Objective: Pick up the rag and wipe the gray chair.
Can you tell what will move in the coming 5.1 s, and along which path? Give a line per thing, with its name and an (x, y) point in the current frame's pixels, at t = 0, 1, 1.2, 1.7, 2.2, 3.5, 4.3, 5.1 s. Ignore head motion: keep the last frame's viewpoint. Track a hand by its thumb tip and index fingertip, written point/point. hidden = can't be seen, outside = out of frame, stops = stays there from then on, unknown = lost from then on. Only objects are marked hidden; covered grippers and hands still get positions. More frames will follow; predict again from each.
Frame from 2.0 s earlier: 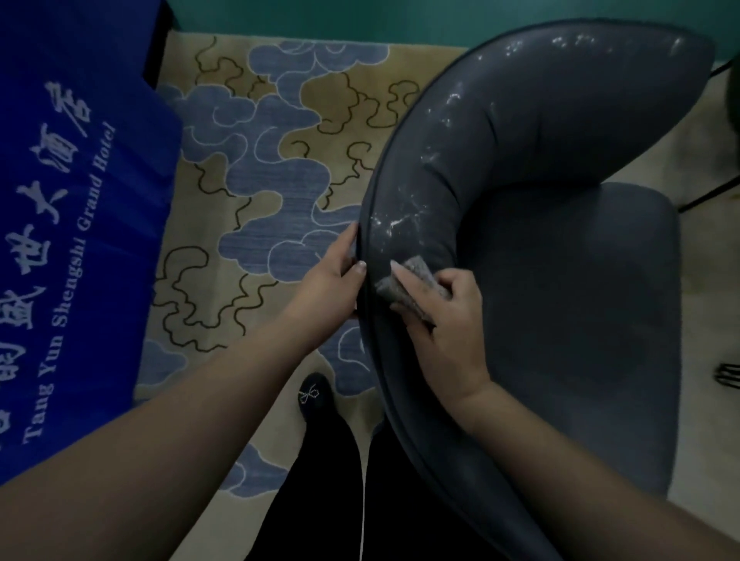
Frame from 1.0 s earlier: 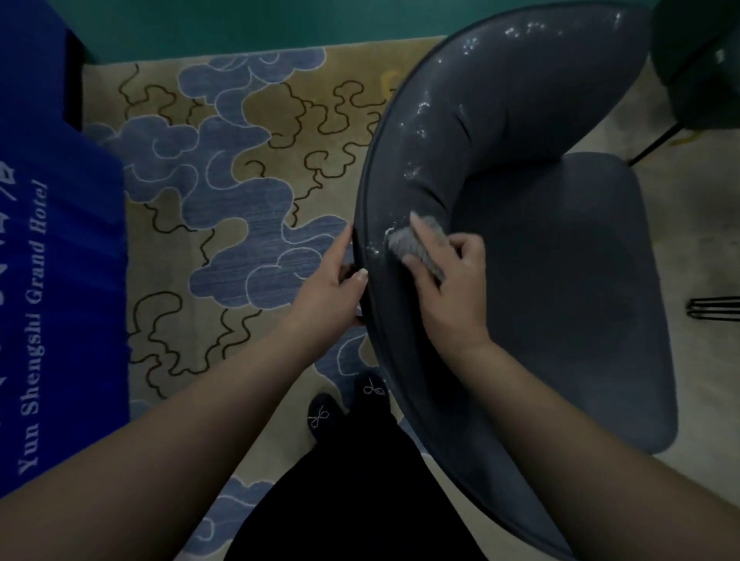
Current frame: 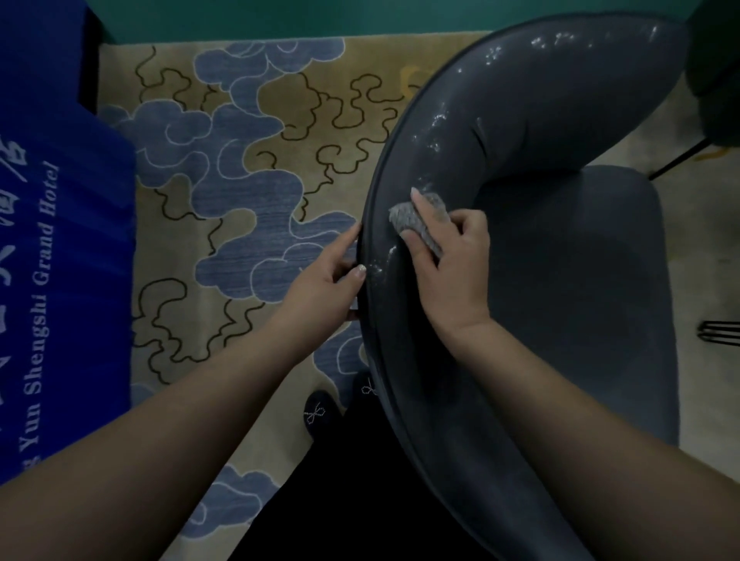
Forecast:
gray rag: (416, 221) (391, 273) (380, 228) (382, 207) (391, 219) (429, 202) (427, 143) (461, 91)
left hand: (363, 263)/(362, 216) (346, 282)/(361, 238) (348, 283)/(363, 239) (376, 313)/(359, 235) (377, 313)/(359, 233) (387, 188)/(387, 140) (394, 180)/(405, 106) (415, 137)/(431, 73)
right hand: (408, 232)/(418, 190) (388, 292)/(370, 253) (375, 243)/(360, 211) (369, 224)/(362, 193) (381, 237)/(376, 203) (411, 213)/(419, 172) (411, 158)/(419, 119) (445, 102)/(455, 70)

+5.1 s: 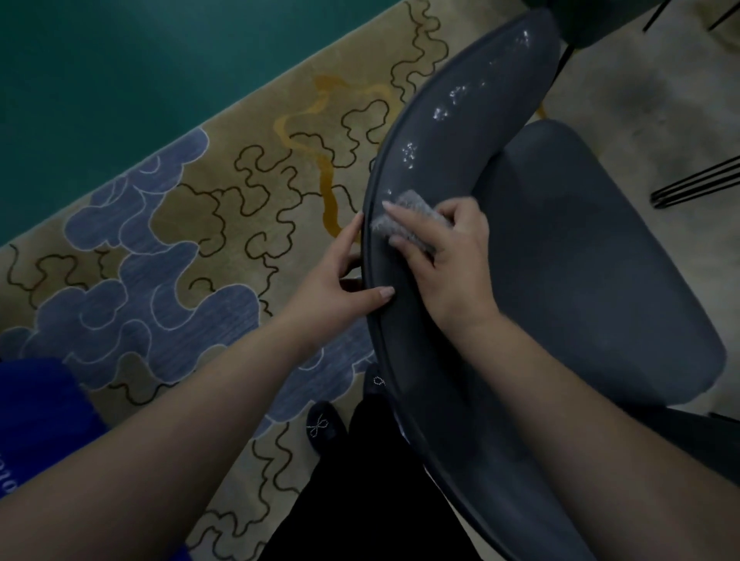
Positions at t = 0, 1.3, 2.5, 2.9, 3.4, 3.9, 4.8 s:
gray rag: (408, 220) (458, 228) (400, 142) (405, 125) (427, 103) (460, 84) (496, 52)
left hand: (391, 290)/(363, 210) (396, 262)/(372, 182) (403, 247)/(374, 172) (404, 233)/(394, 159) (402, 191)/(407, 118) (425, 140)/(423, 75) (444, 121)/(453, 57)
right hand: (398, 236)/(390, 203) (449, 235)/(464, 202) (388, 157)/(382, 124) (390, 136)/(388, 107) (412, 113)/(412, 85) (445, 94)/(451, 62) (482, 58)/(496, 28)

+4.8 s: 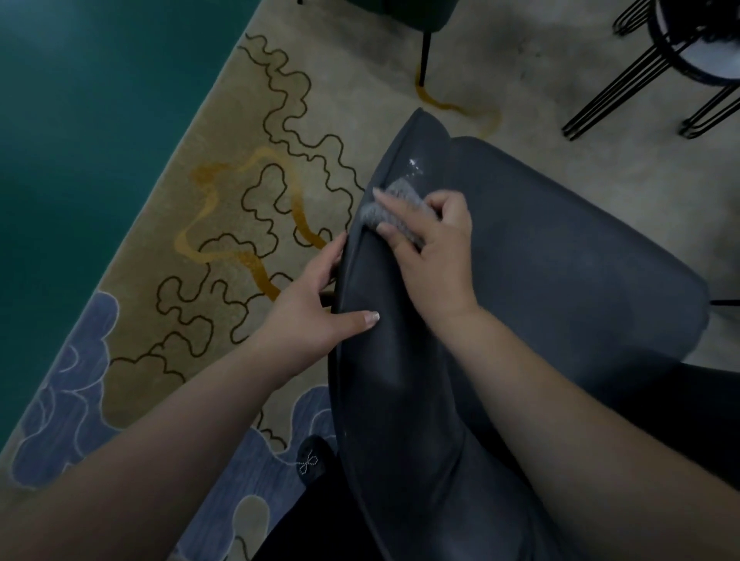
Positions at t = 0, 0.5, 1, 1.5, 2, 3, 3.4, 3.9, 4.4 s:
gray rag: (393, 209) (399, 212) (393, 210) (399, 186) (425, 117) (356, 386) (383, 367) (438, 248) (456, 181)
left hand: (378, 316)/(348, 230) (376, 317)/(347, 231) (375, 315)/(345, 230) (374, 312)/(345, 229) (376, 310)/(342, 225) (312, 386)/(324, 321) (325, 340)/(327, 287) (389, 202)/(370, 162) (401, 169)/(393, 125)
right hand: (381, 221)/(380, 185) (385, 222)/(384, 186) (381, 222)/(382, 182) (387, 204)/(385, 164) (420, 119)/(424, 97) (335, 407)/(330, 386) (361, 379)/(359, 352) (433, 246)/(444, 224) (458, 179)/(453, 175)

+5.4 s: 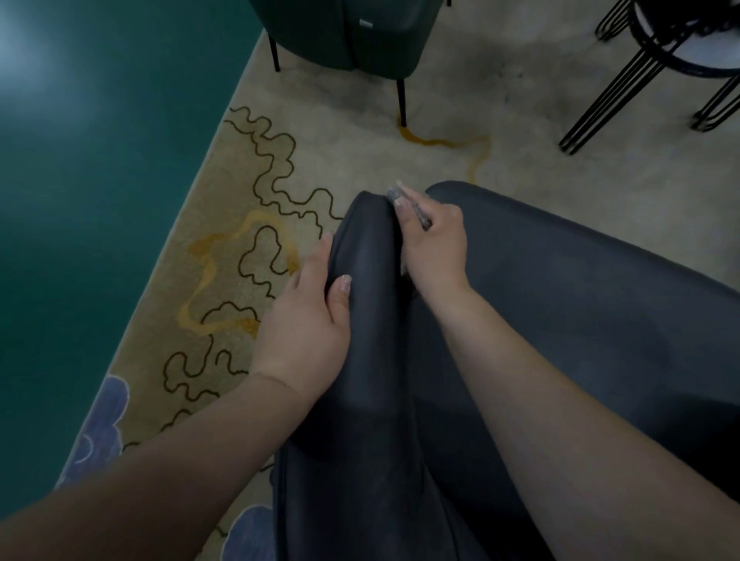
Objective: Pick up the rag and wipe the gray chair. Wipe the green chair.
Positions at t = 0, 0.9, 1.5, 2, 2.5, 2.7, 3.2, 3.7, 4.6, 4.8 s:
gray rag: (404, 204) (393, 309) (135, 189) (227, 3) outside outside outside outside outside outside
left hand: (343, 277)/(328, 228) (229, 332)/(232, 280) outside (33, 15)/outside outside outside outside outside outside outside
right hand: (397, 198)/(395, 185) (374, 314)/(387, 265) (102, 175)/(148, 142) outside outside outside outside outside outside outside

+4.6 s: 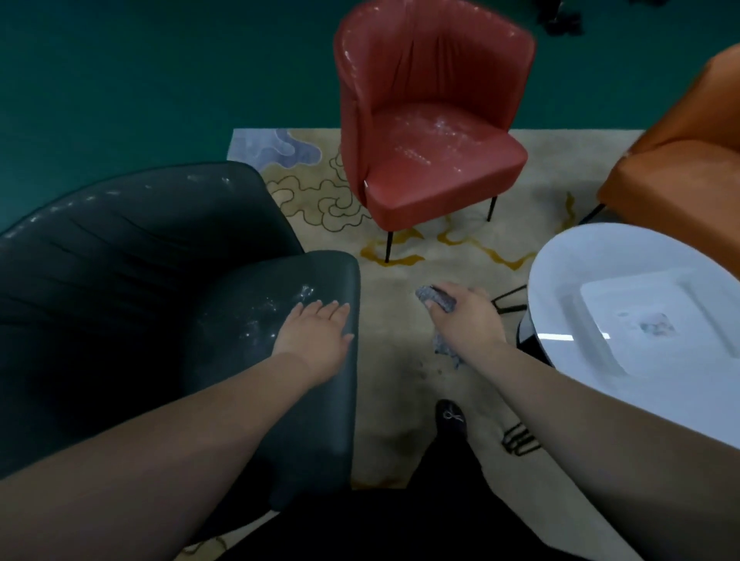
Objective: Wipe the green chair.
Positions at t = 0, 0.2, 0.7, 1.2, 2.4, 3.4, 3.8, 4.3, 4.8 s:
gray rag: (436, 302) (429, 258) (349, 245) (259, 251) (216, 389) (207, 428) (213, 430) (212, 441) (239, 446)
left hand: (350, 328)/(347, 296) (356, 294)/(345, 268) (315, 312)/(289, 298) (233, 336)/(197, 325) (266, 425)/(243, 443) (267, 441)/(248, 467) (277, 453)/(262, 478) (283, 449)/(266, 472) (298, 444)/(277, 467)
right hand: (431, 296)/(435, 277) (425, 253)/(422, 239) (344, 243)/(335, 234) (254, 251)/(243, 241) (218, 389)/(200, 394) (218, 424)/(195, 437) (222, 429)/(209, 439) (221, 440)/(208, 449) (248, 442)/(234, 458)

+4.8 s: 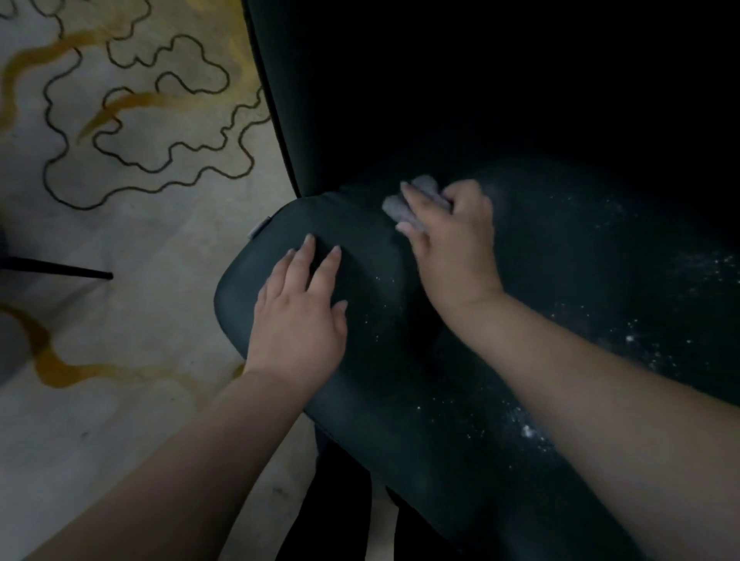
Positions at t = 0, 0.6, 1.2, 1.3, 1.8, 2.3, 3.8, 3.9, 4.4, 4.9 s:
gray rag: (413, 204) (381, 299) (431, 314) (455, 266) (543, 254) (555, 269) (562, 175) (557, 134) (561, 113) (673, 207)
left hand: (339, 303)/(331, 246) (328, 330)/(317, 269) (334, 341)/(320, 280) (343, 342)/(330, 284) (372, 346)/(366, 284) (396, 327)/(393, 268) (516, 251)/(514, 191) (513, 251)/(514, 192) (514, 253)/(514, 195) (560, 253)/(561, 199)
right hand: (406, 223)/(398, 187) (382, 322)/(366, 286) (417, 332)/(413, 301) (454, 264)/(463, 254) (524, 267)/(531, 248) (528, 286)/(536, 261) (552, 196)/(555, 159) (550, 147)/(563, 131) (556, 131)/(546, 122) (641, 225)/(654, 186)

